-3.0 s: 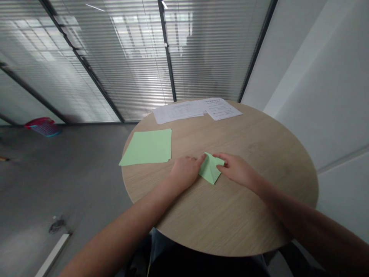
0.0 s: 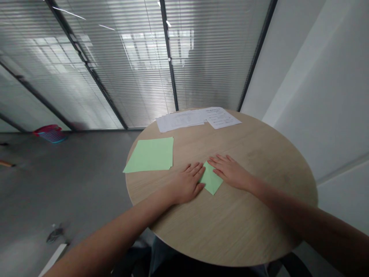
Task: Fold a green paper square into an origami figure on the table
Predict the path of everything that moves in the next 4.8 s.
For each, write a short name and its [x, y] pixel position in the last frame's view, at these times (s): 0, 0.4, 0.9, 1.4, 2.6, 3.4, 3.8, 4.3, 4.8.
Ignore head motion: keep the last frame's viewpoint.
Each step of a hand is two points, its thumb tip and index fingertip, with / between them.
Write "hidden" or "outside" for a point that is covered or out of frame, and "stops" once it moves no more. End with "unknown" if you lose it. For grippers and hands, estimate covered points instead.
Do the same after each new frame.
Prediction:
folded green origami paper: [211, 178] [209, 180] [208, 181] [207, 186] [211, 184] [207, 182] [208, 176] [212, 168] [211, 167]
left hand: [203, 184]/[204, 168] [200, 187]/[199, 169] [192, 192]/[192, 177] [192, 192]/[192, 177] [208, 182]/[204, 169] [197, 169]/[198, 172] [202, 163]/[197, 166] [205, 161]/[205, 154] [199, 159]/[205, 155]
right hand: [214, 169]/[207, 162] [221, 176]/[212, 168] [222, 176]/[213, 170] [236, 198]/[224, 193] [227, 181]/[224, 175] [222, 154]/[215, 156] [215, 169]/[210, 163] [219, 162]/[218, 150] [224, 159]/[221, 154]

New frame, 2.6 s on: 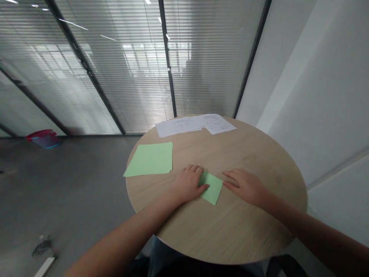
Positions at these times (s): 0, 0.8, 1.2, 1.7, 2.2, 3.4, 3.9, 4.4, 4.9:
folded green origami paper: [210, 187] [207, 185] [208, 179] [211, 172] [210, 171] [215, 183] [214, 184] [215, 186] [208, 181]
left hand: [207, 186]/[203, 173] [197, 172]/[198, 175] [201, 166]/[197, 169] [204, 165]/[205, 159] [198, 163]/[205, 159] [203, 176]/[206, 175] [206, 177]/[211, 176] [207, 177]/[214, 182] [208, 167]/[210, 168]
right hand: [225, 184]/[222, 178] [220, 158]/[214, 160] [214, 172]/[209, 166] [218, 166]/[216, 155] [222, 163]/[219, 158] [217, 172]/[215, 174] [213, 179]/[211, 181] [219, 179]/[215, 182] [215, 181]/[211, 179]

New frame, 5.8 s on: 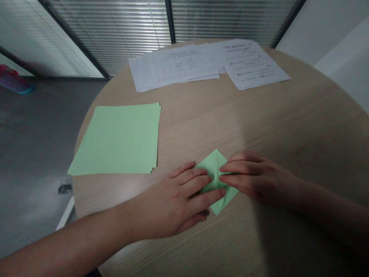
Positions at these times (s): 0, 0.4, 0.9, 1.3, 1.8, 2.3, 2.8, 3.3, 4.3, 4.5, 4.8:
right hand: [234, 183]/[222, 183] [230, 172]/[229, 167] [229, 169]/[230, 171] [228, 166]/[230, 170] [227, 167]/[228, 169] [227, 167]/[228, 169] [227, 166]/[228, 168] [227, 166]/[228, 169] [230, 161]/[219, 140] [232, 162]/[222, 150] [231, 165]/[235, 167]

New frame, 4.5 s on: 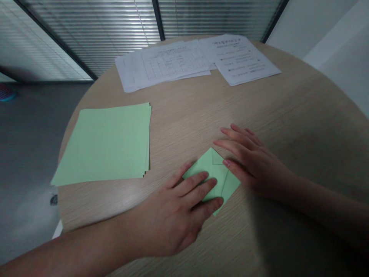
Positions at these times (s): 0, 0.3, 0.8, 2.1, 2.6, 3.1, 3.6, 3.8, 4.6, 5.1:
folded green origami paper: [213, 180] [214, 180] [213, 181] [213, 182] [214, 180] [218, 175] [212, 174] [211, 175] [215, 172] [210, 177]
left hand: [204, 226]/[222, 204] [203, 225]/[222, 202] [204, 222]/[222, 195] [204, 220]/[222, 195] [209, 223]/[222, 192] [222, 197]/[227, 174] [210, 213]/[215, 199] [210, 227]/[214, 209] [211, 191]/[221, 182] [196, 220]/[214, 204]
right hand: [228, 160]/[217, 149] [226, 164]/[231, 166] [225, 162]/[230, 164] [242, 182]/[230, 180] [236, 175]/[227, 170] [237, 168]/[227, 165] [234, 165]/[226, 161] [234, 167]/[225, 162] [233, 167]/[223, 163] [232, 169]/[223, 165]

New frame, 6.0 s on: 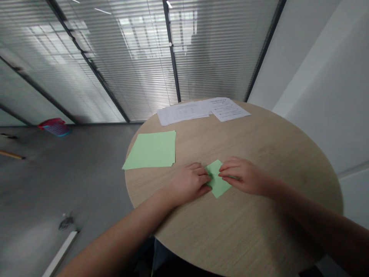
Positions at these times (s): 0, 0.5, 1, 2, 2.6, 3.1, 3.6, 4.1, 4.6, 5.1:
left hand: [211, 188]/[209, 184] [211, 185]/[208, 184] [215, 190]/[215, 187] [213, 181]/[211, 186] [205, 184]/[206, 183] [203, 184]/[210, 179] stops
right hand: [224, 176]/[218, 177] [221, 194]/[220, 191] [219, 183]/[220, 186] [220, 185]/[219, 183] [215, 177]/[218, 181] [216, 177]/[219, 177] [215, 175]/[219, 181] [215, 174]/[216, 178] [220, 172]/[215, 171] [222, 174]/[216, 173]

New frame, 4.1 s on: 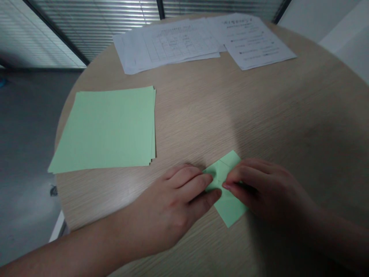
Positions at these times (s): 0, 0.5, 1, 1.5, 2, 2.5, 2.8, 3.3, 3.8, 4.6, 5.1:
left hand: [206, 205]/[224, 195] [205, 212]/[218, 195] [205, 213]/[219, 196] [205, 212]/[219, 197] [210, 215]/[218, 201] [209, 216]/[218, 202] [210, 214]/[218, 201] [209, 212]/[216, 201] [207, 210]/[217, 200] [205, 204]/[221, 195] [206, 206]/[220, 194]
right hand: [228, 183]/[229, 189] [240, 183]/[229, 179] [241, 184]/[231, 183] [240, 186]/[228, 184] [240, 184]/[228, 177] [238, 181]/[224, 172] [240, 178]/[219, 172] [277, 185]/[242, 183] [291, 201]/[264, 193] [249, 204]/[230, 199] [248, 202]/[230, 199]

